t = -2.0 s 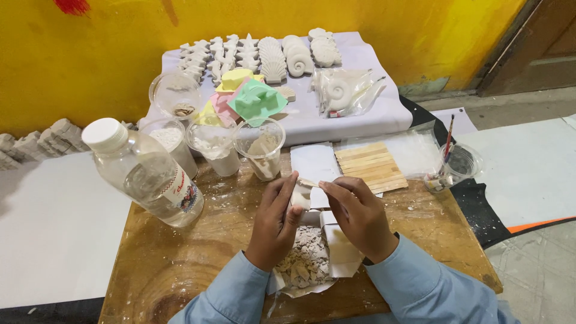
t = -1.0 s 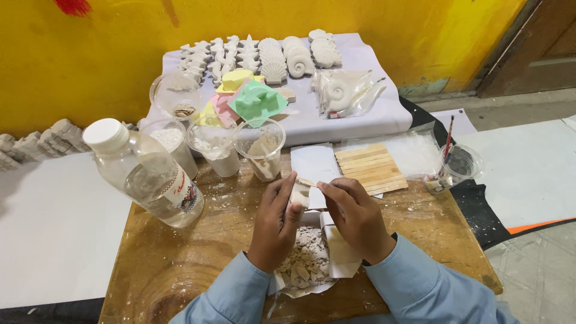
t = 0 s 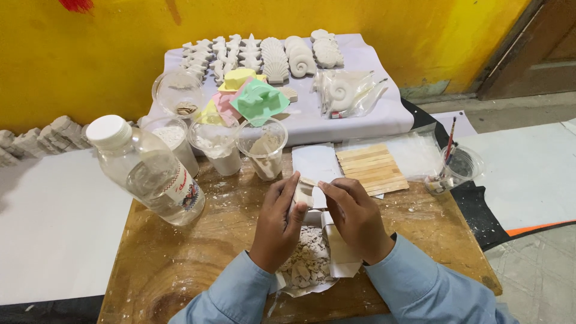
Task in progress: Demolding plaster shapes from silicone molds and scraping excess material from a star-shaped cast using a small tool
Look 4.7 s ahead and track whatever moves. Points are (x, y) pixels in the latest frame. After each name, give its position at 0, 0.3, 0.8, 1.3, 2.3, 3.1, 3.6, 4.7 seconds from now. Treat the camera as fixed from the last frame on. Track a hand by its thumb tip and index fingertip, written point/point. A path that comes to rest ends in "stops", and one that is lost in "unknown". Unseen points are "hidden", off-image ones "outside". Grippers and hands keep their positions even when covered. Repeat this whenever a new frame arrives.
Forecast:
small wooden scraping stick: (311, 182) (311, 182) (308, 184) (310, 187) (311, 197) (312, 203) (312, 203) (312, 210)
right hand: (327, 195)/(322, 182) (327, 195)/(322, 182) (323, 198)/(317, 186) (324, 198)/(319, 187) (324, 205)/(320, 196) (323, 209)/(320, 201) (322, 209)/(321, 203) (320, 217)/(321, 209)

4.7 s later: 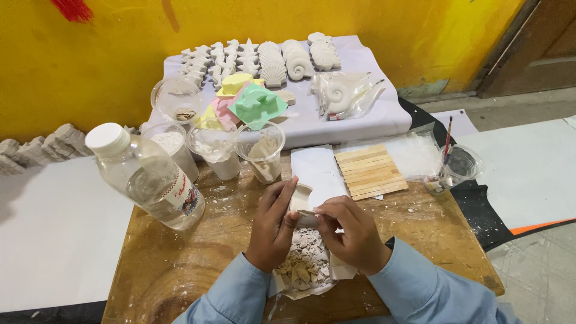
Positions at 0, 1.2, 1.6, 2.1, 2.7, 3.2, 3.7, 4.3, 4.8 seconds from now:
white plaster cast: (301, 203) (300, 204) (300, 203) (299, 200) (297, 199) (292, 210) (289, 210) stops
small wooden scraping stick: (309, 212) (309, 204) (316, 188) (307, 204) (306, 209) (304, 203) (300, 200) (298, 199) (298, 205)
left hand: (293, 213)/(295, 178) (294, 215)/(295, 180) (295, 214)/(295, 179) (293, 213)/(294, 178) (288, 206)/(291, 175) (284, 191)/(297, 174) (283, 190)/(291, 176) (281, 191)/(291, 180) (279, 186)/(286, 172)
right hand: (317, 219)/(318, 212) (317, 212)/(317, 204) (327, 198)/(328, 189) (318, 211)/(317, 204) (317, 214)/(316, 208) (317, 211)/(317, 204) (310, 204)/(311, 200) (309, 204)/(303, 203) (308, 210)/(307, 206)

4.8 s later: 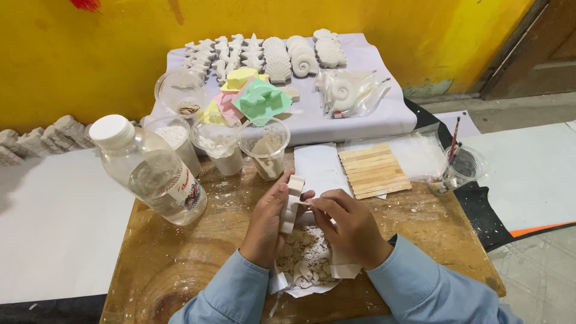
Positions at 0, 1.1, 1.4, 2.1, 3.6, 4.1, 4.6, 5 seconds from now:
small wooden scraping stick: (303, 202) (296, 213) (296, 212) (303, 196) (288, 227) (290, 219) (287, 230) (290, 218)
right hand: (313, 208)/(313, 203) (307, 217)/(306, 213) (308, 216)/(307, 211) (313, 203)/(312, 196) (300, 230)/(297, 225) (303, 224)/(302, 217) (300, 232)/(297, 228) (304, 222)/(302, 217)

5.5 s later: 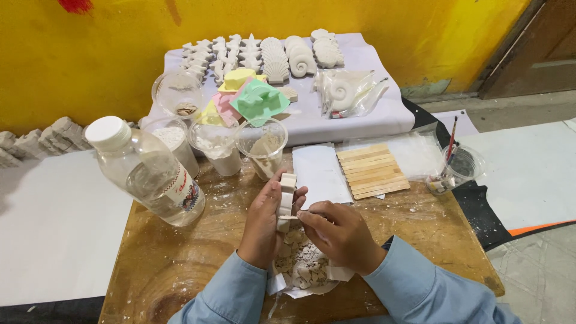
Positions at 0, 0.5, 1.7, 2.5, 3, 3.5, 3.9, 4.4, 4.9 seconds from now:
white plaster cast: (286, 202) (292, 206) (302, 212) stops
small wooden scraping stick: (291, 217) (303, 203) (332, 189) (317, 195) stops
left hand: (276, 182)/(285, 167) (284, 184)/(293, 170) (299, 207)/(304, 189) (300, 202)/(308, 195) (299, 200)/(310, 195) (302, 204)/(308, 198) (299, 202)/(308, 195) (299, 202)/(308, 194) (300, 203)/(305, 198)
right hand: (304, 221)/(302, 217) (313, 208)/(312, 203) (342, 194)/(339, 186) (328, 201)/(326, 192) (330, 204)/(330, 200) (329, 201)/(329, 196) (327, 205)/(328, 200) (326, 206)/(326, 202) (325, 201)/(325, 196)

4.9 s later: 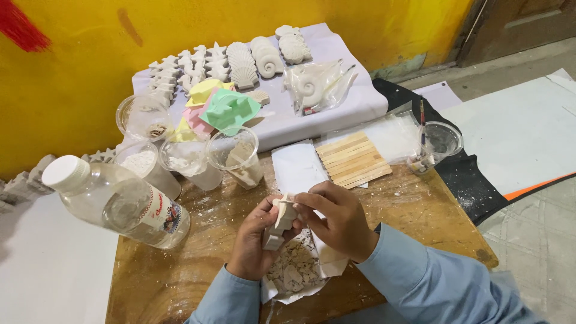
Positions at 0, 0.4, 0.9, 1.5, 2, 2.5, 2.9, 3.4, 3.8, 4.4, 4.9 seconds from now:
right hand: (300, 204)/(298, 200) (297, 209)/(294, 202) (294, 217)/(292, 206) (301, 206)/(300, 202) (296, 211)/(297, 206) (296, 210)/(297, 206) (297, 210)/(292, 205) (295, 211)/(292, 207) (300, 205)/(296, 202) (302, 197)/(302, 194) (304, 201)/(304, 199)

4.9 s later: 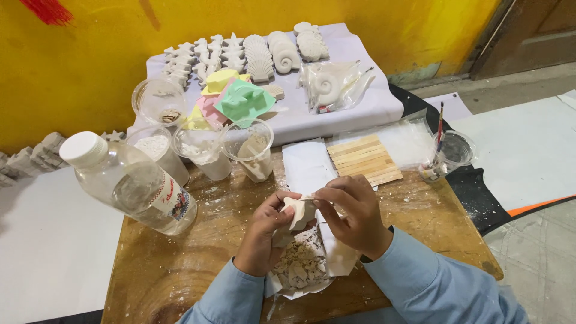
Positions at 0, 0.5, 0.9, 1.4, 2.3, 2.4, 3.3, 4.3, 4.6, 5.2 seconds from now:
white plaster cast: (298, 214) (295, 208) (288, 197) (289, 197) (294, 200) (294, 200) (296, 200) (303, 206) (301, 205) (293, 209)
small wooden scraping stick: (309, 198) (316, 186) (311, 189) (302, 193) (312, 183) (312, 189) (312, 191) (342, 192) (343, 191) (318, 185)
left hand: (293, 210)/(298, 199) (293, 207)/(292, 196) (287, 208)/(281, 199) (288, 206)/(288, 203) (293, 210)/(293, 208) (293, 211)/(293, 208) (294, 213)/(296, 210) (302, 218)/(301, 215) (299, 219)/(299, 213) (285, 200)/(295, 192)
right hand: (317, 198)/(317, 196) (324, 188)/(323, 184) (321, 195)/(319, 186) (313, 201)/(311, 192) (318, 189)/(315, 180) (319, 194)/(311, 183) (317, 195)/(309, 189) (314, 203)/(315, 198) (325, 196)/(315, 200) (328, 191)/(314, 182)

